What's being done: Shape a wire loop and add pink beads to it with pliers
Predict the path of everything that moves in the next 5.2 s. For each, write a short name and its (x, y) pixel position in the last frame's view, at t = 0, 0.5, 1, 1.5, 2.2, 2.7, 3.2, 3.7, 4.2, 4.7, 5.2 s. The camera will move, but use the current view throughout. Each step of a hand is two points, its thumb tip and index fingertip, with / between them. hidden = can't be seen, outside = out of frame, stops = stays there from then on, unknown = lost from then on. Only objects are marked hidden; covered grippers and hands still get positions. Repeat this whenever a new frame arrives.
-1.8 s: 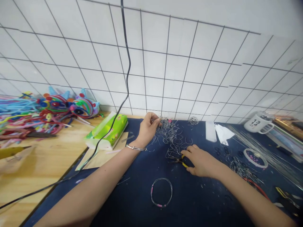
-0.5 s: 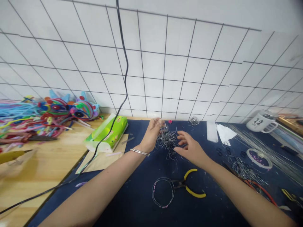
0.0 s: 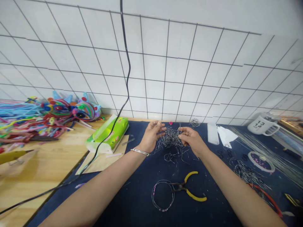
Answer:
tangled pile of silver wire scraps: (171, 139) (177, 141) (178, 145) (179, 140) (182, 143) (180, 140) stops
small bunch of short wire pieces: hidden hidden hidden hidden hidden hidden hidden hidden (168, 184) (161, 158) (161, 155)
left hand: (161, 123)/(161, 123) (164, 129)/(163, 127) (173, 141)/(175, 136) (171, 135)/(170, 127) (170, 146)/(172, 146) (167, 159)/(169, 160) (166, 158)/(165, 158) (164, 187)/(167, 182) (162, 187)/(164, 187) (158, 157)/(160, 160) (156, 152)/(156, 157)
right hand: (181, 136)/(179, 130) (192, 128)/(191, 126) (184, 133)/(183, 130) (190, 128)/(189, 125) (193, 131)/(193, 129) (202, 153)/(204, 153) (203, 159)/(202, 157) (205, 160)/(205, 160) (182, 161)/(182, 161) (168, 157)/(167, 158) (169, 155)/(164, 155)

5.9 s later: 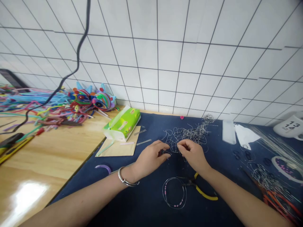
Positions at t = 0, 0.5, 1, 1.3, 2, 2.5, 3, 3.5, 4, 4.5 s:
small bunch of short wire pieces: (174, 147) (173, 151) (173, 150) (172, 150) (169, 153) (166, 155) (168, 158) (169, 156) (169, 154) (167, 157)
left hand: (169, 155)/(171, 150) (172, 154)/(173, 156) (171, 150)/(172, 155) (168, 148)/(171, 148) (166, 147)/(167, 148) (163, 144)/(164, 144) (168, 148)/(169, 148) (170, 153)/(171, 154) (169, 149)/(170, 151) (167, 149)/(168, 152)
right hand: (181, 146)/(178, 147) (175, 152)/(174, 152) (176, 151)/(174, 148) (176, 149)/(174, 152) (176, 152)/(174, 155) (172, 160)/(170, 163) (171, 155)/(169, 161) (169, 156)/(169, 161) (170, 157)/(170, 162) (169, 160)/(169, 163)

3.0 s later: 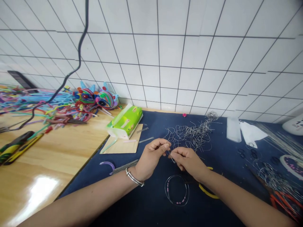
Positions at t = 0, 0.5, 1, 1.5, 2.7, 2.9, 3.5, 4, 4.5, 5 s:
left hand: (170, 146)/(171, 146) (172, 150)/(174, 152) (171, 147)/(173, 148) (170, 147)/(170, 150) (168, 144)/(168, 144) (166, 141)/(167, 143) (164, 139)/(164, 142) (162, 139)/(163, 141) (162, 139)/(163, 141) (164, 140)/(166, 143)
right hand: (173, 152)/(171, 159) (172, 154)/(171, 159) (173, 155)/(172, 160) (172, 158)/(171, 161) (173, 157)/(172, 159) (173, 157)/(171, 158) (171, 156)/(171, 159) (172, 155)/(172, 158) (172, 158)/(171, 161) (172, 159)/(172, 162)

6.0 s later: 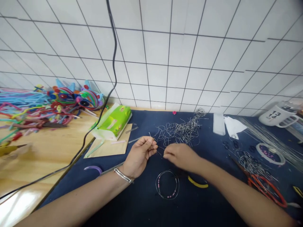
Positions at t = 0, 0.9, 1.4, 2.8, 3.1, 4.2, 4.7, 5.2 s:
small bunch of short wire pieces: (159, 149) (154, 142) (154, 144) (161, 147) (163, 147) (162, 150) stops
left hand: (154, 140)/(154, 141) (152, 137)/(153, 140) (150, 137)/(151, 141) (159, 143)/(159, 148) (162, 147)/(162, 150) (161, 149)/(160, 154) (162, 151)/(162, 157) (162, 153)/(164, 154)
right hand: (168, 154)/(168, 156) (189, 149)/(192, 151) (161, 148)/(162, 147) (167, 149)/(166, 152) (170, 148)/(168, 149) (164, 148)/(162, 147) (164, 148)/(165, 151) (167, 143)/(166, 145)

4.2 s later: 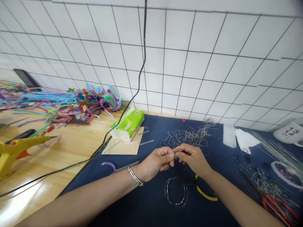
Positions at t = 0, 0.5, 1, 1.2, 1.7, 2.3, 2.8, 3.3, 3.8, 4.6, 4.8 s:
left hand: (174, 154)/(173, 160) (175, 156)/(174, 162) (174, 158)/(175, 160) (175, 162)/(176, 162) (176, 159)/(178, 161) (177, 160)/(180, 164) (176, 161)/(178, 163) (176, 163)/(181, 159) (176, 162)/(179, 160) (178, 159)/(177, 163) (177, 158)/(176, 162)
right hand: (177, 154)/(174, 152) (177, 154)/(177, 156) (180, 150)/(178, 151) (180, 150)/(179, 152) (179, 152)/(179, 150) (180, 149)/(180, 149) (181, 147)/(182, 147) (184, 145)/(184, 145) (183, 146)/(182, 146) stops

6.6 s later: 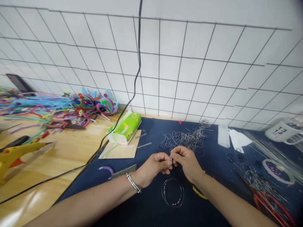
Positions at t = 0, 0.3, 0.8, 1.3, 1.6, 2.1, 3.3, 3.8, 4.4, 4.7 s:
small bunch of short wire pieces: (172, 161) (170, 164) (155, 159) (157, 159) (157, 159) (159, 159) (161, 156) (159, 157) (165, 160) (165, 160)
left hand: (173, 162)/(172, 164) (171, 166)/(170, 168) (156, 167)/(157, 167) (158, 168)/(160, 169) (158, 169)/(160, 168) (159, 169)/(161, 170) (163, 161)/(165, 164) (161, 161)/(162, 165) (164, 167)/(165, 169) (164, 167)/(164, 169)
right hand: (173, 155)/(173, 154) (173, 156)/(172, 155) (182, 149)/(180, 150) (182, 151)/(176, 149) (180, 154)/(175, 153) (179, 153)/(178, 154) (171, 160)/(170, 160) (167, 162)/(167, 163) stops

